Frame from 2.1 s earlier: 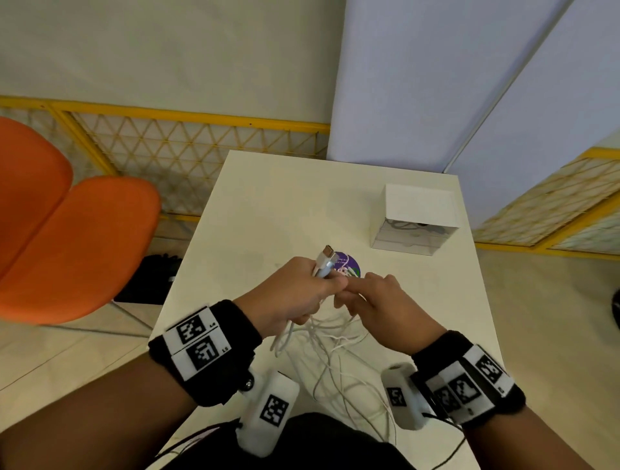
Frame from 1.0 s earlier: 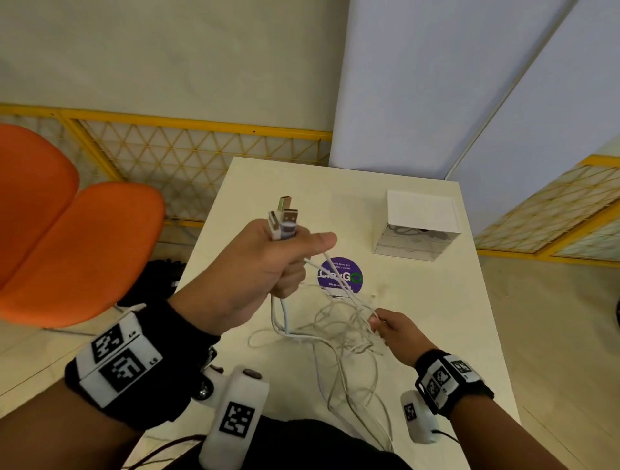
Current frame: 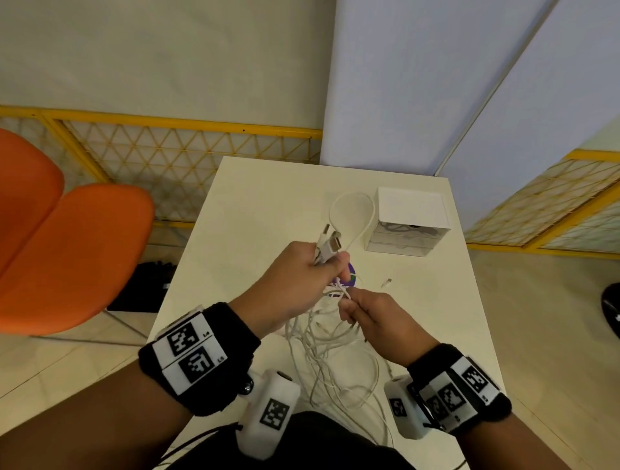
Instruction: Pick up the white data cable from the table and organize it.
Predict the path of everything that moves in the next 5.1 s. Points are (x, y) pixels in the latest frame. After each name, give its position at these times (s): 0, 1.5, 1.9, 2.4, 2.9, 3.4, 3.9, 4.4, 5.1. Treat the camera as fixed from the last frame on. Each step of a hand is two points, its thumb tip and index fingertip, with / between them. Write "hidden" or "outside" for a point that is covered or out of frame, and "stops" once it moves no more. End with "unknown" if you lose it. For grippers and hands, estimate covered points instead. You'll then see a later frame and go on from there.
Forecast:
bunch of white USB data cables: (320, 329) (318, 337) (311, 336) (316, 334) (318, 329) (319, 334) (302, 320) (305, 332) (302, 317)
left hand: (343, 254)/(344, 283) (317, 272)/(318, 276) (299, 259)/(299, 264) (339, 229)/(293, 255) (346, 216)/(346, 271) (348, 229)/(347, 255) (244, 147)/(247, 191) (327, 210)/(311, 221) (251, 127)/(214, 172)
right hand: (342, 299)/(348, 321) (447, 298)/(449, 296) (519, 265)/(527, 257) (412, 236)/(401, 271) (337, 257)/(325, 281) (341, 256)/(330, 282) (380, 283)/(400, 313) (369, 278)/(377, 302) (383, 250)/(383, 274)

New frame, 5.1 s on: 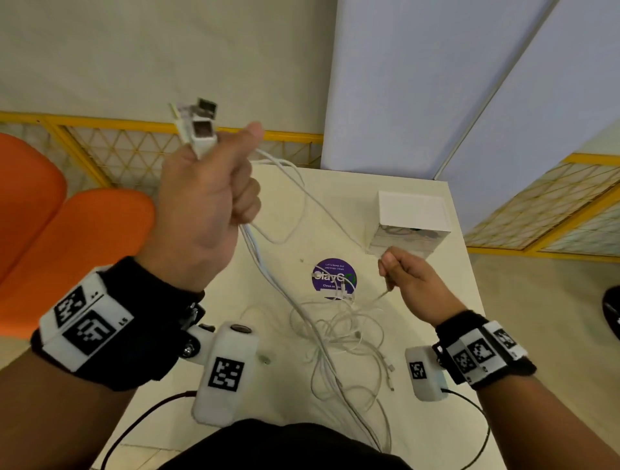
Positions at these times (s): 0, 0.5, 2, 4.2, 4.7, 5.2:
bunch of white USB data cables: (305, 318) (294, 327) (296, 323) hidden hidden hidden
left hand: (257, 133)/(222, 176) (293, 203)/(287, 212) (317, 185)/(314, 207) unknown
right hand: (384, 252)/(385, 276) (357, 271)/(355, 290) (366, 284)/(359, 288) unknown

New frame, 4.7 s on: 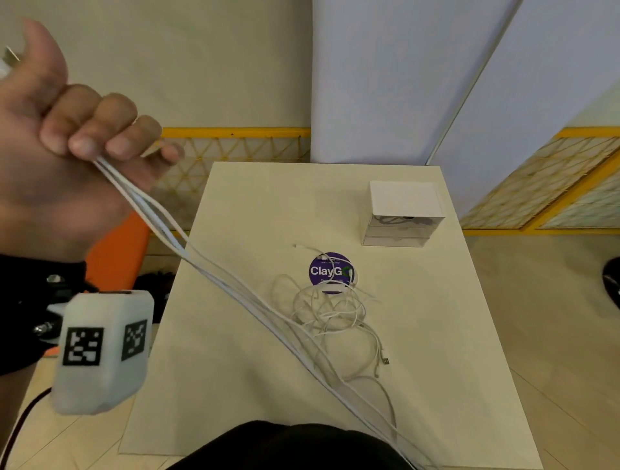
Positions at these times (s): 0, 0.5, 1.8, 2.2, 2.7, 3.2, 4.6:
bunch of white USB data cables: hidden hidden (291, 348) (300, 336) (309, 330) (312, 335) (308, 326)

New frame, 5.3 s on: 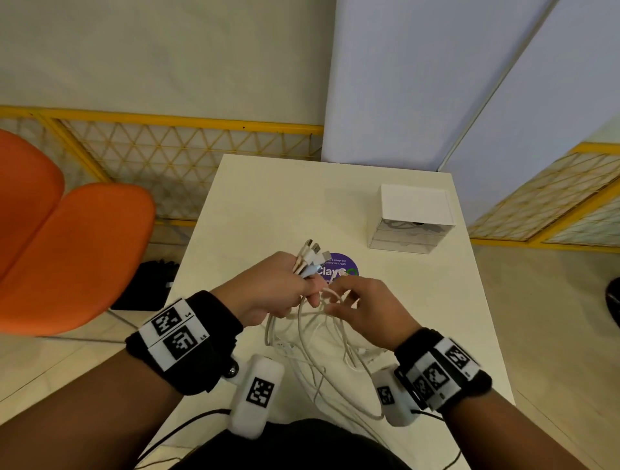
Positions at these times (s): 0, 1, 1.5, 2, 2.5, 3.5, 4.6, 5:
bunch of white USB data cables: (310, 329) (282, 344) (299, 345) (317, 320) (319, 321) (299, 336) (282, 316) (272, 307)
left hand: (315, 285)/(316, 298) (267, 253)/(270, 272) (279, 246)/(270, 270) (317, 229)/(336, 247) (338, 237)/(339, 253) (348, 268)/(320, 280) (285, 202)/(247, 244) (275, 191)/(238, 225)
right hand: (327, 309)/(326, 303) (387, 273)/(395, 278) (448, 226)/(435, 223) (374, 242)/(362, 269) (341, 254)/(336, 276) (350, 284)/(355, 299) (343, 285)/(337, 287) (359, 302)/(356, 307)

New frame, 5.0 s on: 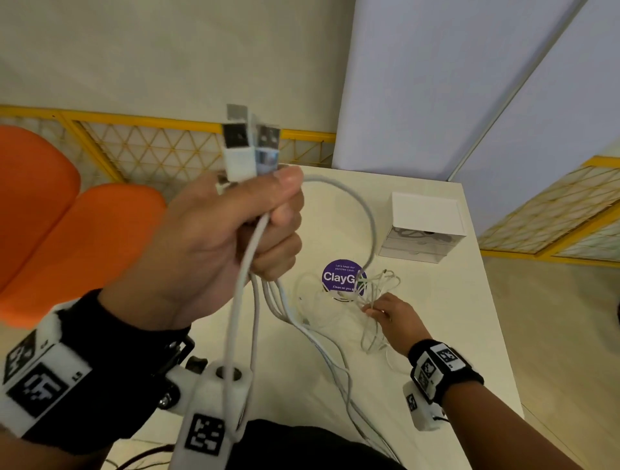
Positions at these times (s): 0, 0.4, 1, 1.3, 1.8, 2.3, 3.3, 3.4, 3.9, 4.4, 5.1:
bunch of white USB data cables: (286, 310) (313, 330) (334, 329) (335, 335) (321, 335) (323, 336) (330, 331) (331, 333) (323, 337) (324, 343) (320, 333)
left hand: (306, 197)/(269, 228) (338, 263)/(339, 283) (352, 310)/(353, 310) (361, 300)/(361, 307) (343, 307)/(331, 295) (310, 297)/(315, 303) (344, 236)/(354, 269) (356, 251)/(360, 284) (355, 249)/(345, 284) (347, 254)/(314, 271) (308, 187)/(288, 231)
right hand: (368, 309)/(365, 314) (371, 263)/(366, 284) (394, 246)/(383, 252) (404, 242)/(378, 248) (404, 262)/(404, 251) (397, 266)/(395, 280) (348, 273)/(342, 303) (344, 274)/(348, 312) (342, 280)/(363, 251) (420, 245)/(407, 261) (325, 317)/(338, 314)

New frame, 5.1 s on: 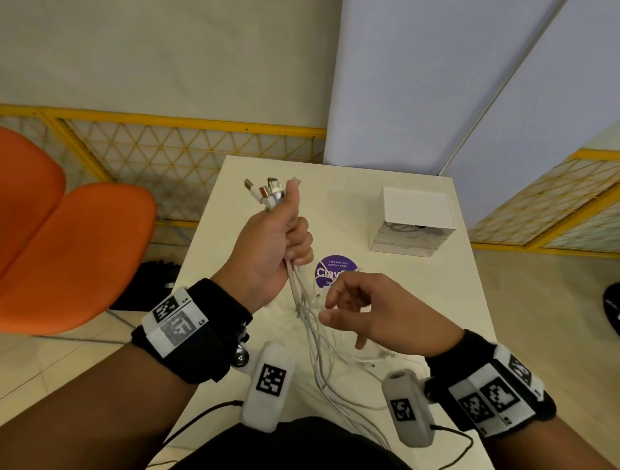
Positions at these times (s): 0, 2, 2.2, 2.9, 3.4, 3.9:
bunch of white USB data cables: (312, 329) (287, 318) (283, 318) (297, 315) (327, 288) (330, 243)
left hand: (297, 183)/(278, 228) (280, 193)/(265, 222) (280, 193)/(281, 229) (232, 165)/(263, 206) (348, 182)/(312, 219) (262, 135)/(222, 171)

